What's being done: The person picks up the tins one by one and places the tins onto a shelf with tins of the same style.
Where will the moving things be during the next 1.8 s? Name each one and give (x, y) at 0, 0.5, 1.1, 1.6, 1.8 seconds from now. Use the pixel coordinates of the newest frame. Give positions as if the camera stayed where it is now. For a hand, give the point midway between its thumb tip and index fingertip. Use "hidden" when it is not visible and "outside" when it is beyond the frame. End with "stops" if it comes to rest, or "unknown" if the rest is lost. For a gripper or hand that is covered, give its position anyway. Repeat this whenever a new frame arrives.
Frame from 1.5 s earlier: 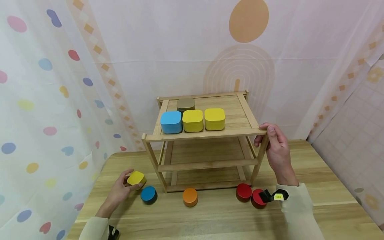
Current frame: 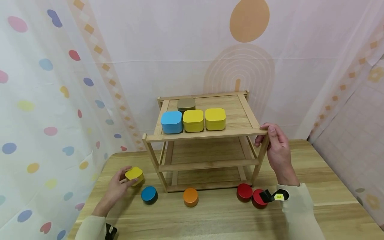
yellow square tin: (134, 175) (123, 152) (134, 117) (160, 105) (165, 105)
left hand: (127, 171) (115, 148) (124, 113) (149, 100) (155, 101)

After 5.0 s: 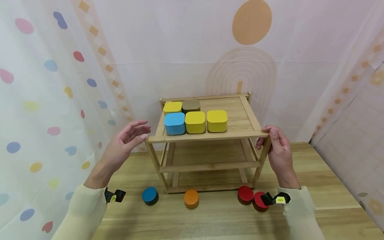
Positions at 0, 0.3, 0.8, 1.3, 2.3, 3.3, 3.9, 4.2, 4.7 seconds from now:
blue round tin: (151, 195) (151, 195) (151, 195) (151, 195) (150, 196) (151, 196) (152, 195) (153, 191) (164, 189)
left hand: (139, 129) (140, 135) (138, 146) (136, 173) (145, 191) (145, 191) (146, 189) (146, 187) (158, 185)

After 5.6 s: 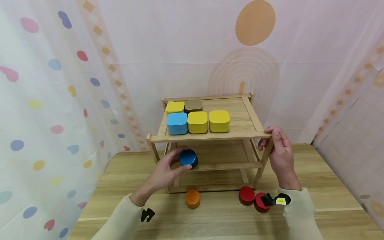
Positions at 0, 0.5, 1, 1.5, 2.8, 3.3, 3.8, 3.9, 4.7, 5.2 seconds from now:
left hand: (181, 156) (179, 150) (180, 149) (180, 149) (179, 149) (174, 157) (172, 177) (173, 182) (182, 192) (184, 193)

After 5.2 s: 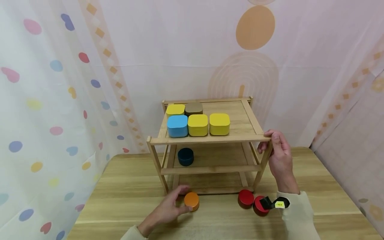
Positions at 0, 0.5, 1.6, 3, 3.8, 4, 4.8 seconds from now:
orange round tin: (191, 201) (192, 201) (192, 202) (200, 199) (208, 165) (207, 159) (203, 156)
left hand: (183, 196) (185, 197) (187, 197) (194, 196) (201, 164) (200, 158) (197, 154)

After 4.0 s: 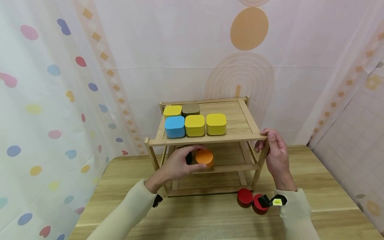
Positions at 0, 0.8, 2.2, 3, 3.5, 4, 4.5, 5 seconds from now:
left hand: (198, 158) (195, 155) (194, 155) (190, 159) (165, 151) (145, 139) (145, 142) (146, 142)

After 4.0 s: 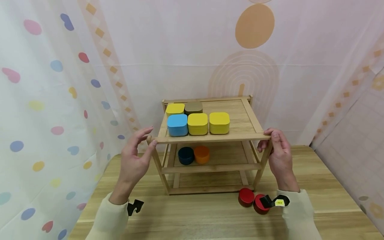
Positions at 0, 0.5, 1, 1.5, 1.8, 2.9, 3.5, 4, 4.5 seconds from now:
right hand: (259, 134) (259, 133) (260, 128) (264, 133) (265, 143) (258, 195) (255, 201) (253, 202) (251, 203)

